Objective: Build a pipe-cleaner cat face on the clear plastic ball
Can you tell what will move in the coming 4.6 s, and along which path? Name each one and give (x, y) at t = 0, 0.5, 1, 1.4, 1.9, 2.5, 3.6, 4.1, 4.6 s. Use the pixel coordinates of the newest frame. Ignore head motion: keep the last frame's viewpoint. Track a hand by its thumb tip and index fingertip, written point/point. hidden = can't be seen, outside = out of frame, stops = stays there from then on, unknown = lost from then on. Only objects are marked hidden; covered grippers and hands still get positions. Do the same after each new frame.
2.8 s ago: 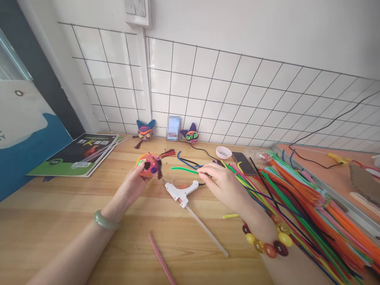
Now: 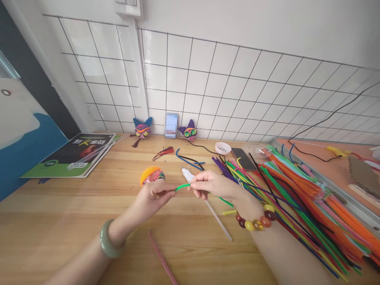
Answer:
green pipe cleaner: (190, 186) (199, 189) (197, 190) (193, 193) (199, 196) (187, 200) (191, 204) (188, 204) (187, 202)
left hand: (175, 193)/(179, 192) (178, 192)/(180, 191) (176, 191)/(177, 194) (177, 192)/(178, 193) (178, 194)/(180, 194) (183, 198)/(183, 204) (183, 197)/(181, 203) stops
right hand: (190, 186)/(190, 193) (185, 178)/(185, 187) (186, 178)/(189, 182) (185, 181)/(184, 182) (186, 181)/(193, 189) (185, 185)/(189, 188) (187, 185)/(194, 188) (186, 183)/(190, 186) (186, 183)/(187, 184)

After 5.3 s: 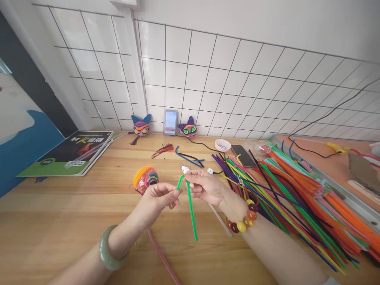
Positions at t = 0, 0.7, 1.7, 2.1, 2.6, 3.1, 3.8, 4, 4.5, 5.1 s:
green pipe cleaner: (190, 198) (182, 198) (192, 198) (190, 198) (191, 203) (196, 209) (184, 198) (181, 194) (184, 196) (186, 191)
left hand: (182, 193)/(178, 197) (181, 193)/(180, 196) (179, 192)/(177, 194) (175, 190)/(175, 193) (174, 188)/(173, 189) (174, 185)/(174, 189) (172, 183)/(173, 186) (171, 183)/(173, 182) (172, 185)/(174, 178) (177, 189)/(177, 192)
right hand: (185, 178)/(188, 181) (185, 183)/(188, 186) (180, 187)/(180, 187) (180, 188)/(178, 190) (180, 188)/(172, 188) (180, 187)/(170, 189) (178, 187)/(169, 191) (180, 189)/(168, 182) (182, 189)/(168, 178) (185, 184)/(179, 169)

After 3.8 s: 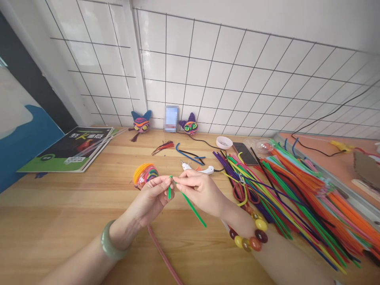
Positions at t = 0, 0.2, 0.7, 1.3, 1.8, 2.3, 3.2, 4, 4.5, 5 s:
left hand: (172, 181)/(173, 184) (171, 181)/(173, 180) (172, 183)/(174, 175) (177, 186)/(176, 190) (178, 186)/(179, 188) (178, 186)/(179, 187) (182, 191)/(183, 195) (183, 189)/(186, 192) (178, 185)/(181, 190) (186, 196)/(187, 197)
right hand: (178, 184)/(169, 189) (179, 186)/(168, 179) (182, 187)/(168, 175) (185, 181)/(179, 167) (182, 181)/(176, 172) (179, 182)/(180, 187) (179, 178)/(182, 187) (180, 177)/(181, 187) (181, 176)/(183, 187) (181, 177)/(185, 187)

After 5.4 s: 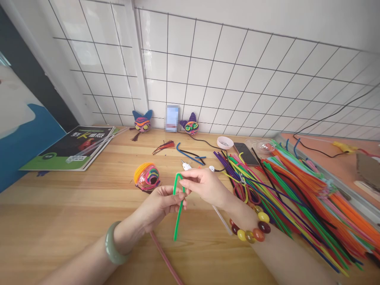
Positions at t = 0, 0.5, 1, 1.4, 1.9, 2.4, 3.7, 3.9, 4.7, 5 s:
green pipe cleaner: (183, 196) (184, 195) (183, 196) (183, 194) (182, 192) (180, 194) (184, 193) (186, 191) (184, 188) (184, 192)
left hand: (186, 196)/(186, 198) (186, 196)/(187, 198) (188, 198)/(186, 201) (186, 195)/(186, 198) (187, 193)/(185, 198) (188, 194)/(185, 201) (186, 194)/(186, 196) (187, 195)/(187, 192) (181, 184)/(184, 185) (181, 185)/(183, 192)
right hand: (181, 182)/(178, 186) (180, 183)/(176, 175) (179, 185)/(175, 174) (180, 182)/(175, 179) (181, 182)/(176, 174) (182, 185)/(173, 175) (186, 181)/(176, 173) (188, 179)/(178, 173) (189, 188)/(187, 195) (189, 192)/(188, 196)

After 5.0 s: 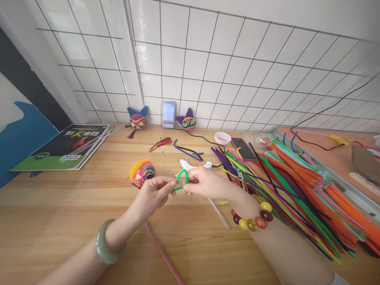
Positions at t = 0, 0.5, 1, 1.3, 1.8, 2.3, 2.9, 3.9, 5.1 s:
green pipe cleaner: (180, 188) (181, 186) (177, 180) (176, 180) (176, 179) (178, 185) (176, 186) (177, 192) (175, 190)
left hand: (177, 181)/(179, 188) (177, 180)/(179, 187) (179, 186)/(170, 177) (176, 181)/(173, 181) (172, 178)/(167, 178) (172, 178)/(170, 177) (171, 178)/(167, 178) (173, 182)/(170, 177) (171, 178)/(171, 176)
right hand: (186, 189)/(185, 192) (185, 181)/(197, 186) (182, 176)/(183, 182) (179, 178)/(181, 186) (180, 178)/(184, 187) (184, 167)/(178, 165) (181, 169)/(180, 172) (183, 177)/(183, 171) (187, 176)/(185, 175)

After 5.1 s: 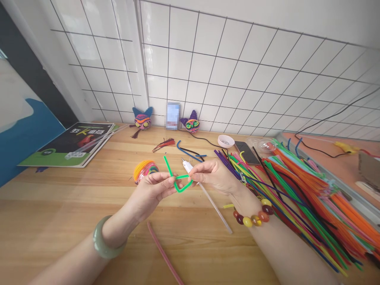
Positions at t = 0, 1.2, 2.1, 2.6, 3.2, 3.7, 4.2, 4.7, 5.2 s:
left hand: (175, 179)/(175, 177) (177, 178)/(175, 184) stops
right hand: (192, 178)/(189, 176) (188, 182)/(184, 174) (187, 179)/(185, 171) (189, 179)/(186, 173) (190, 176)/(185, 168) (189, 173)/(186, 171) (188, 172)/(187, 177) stops

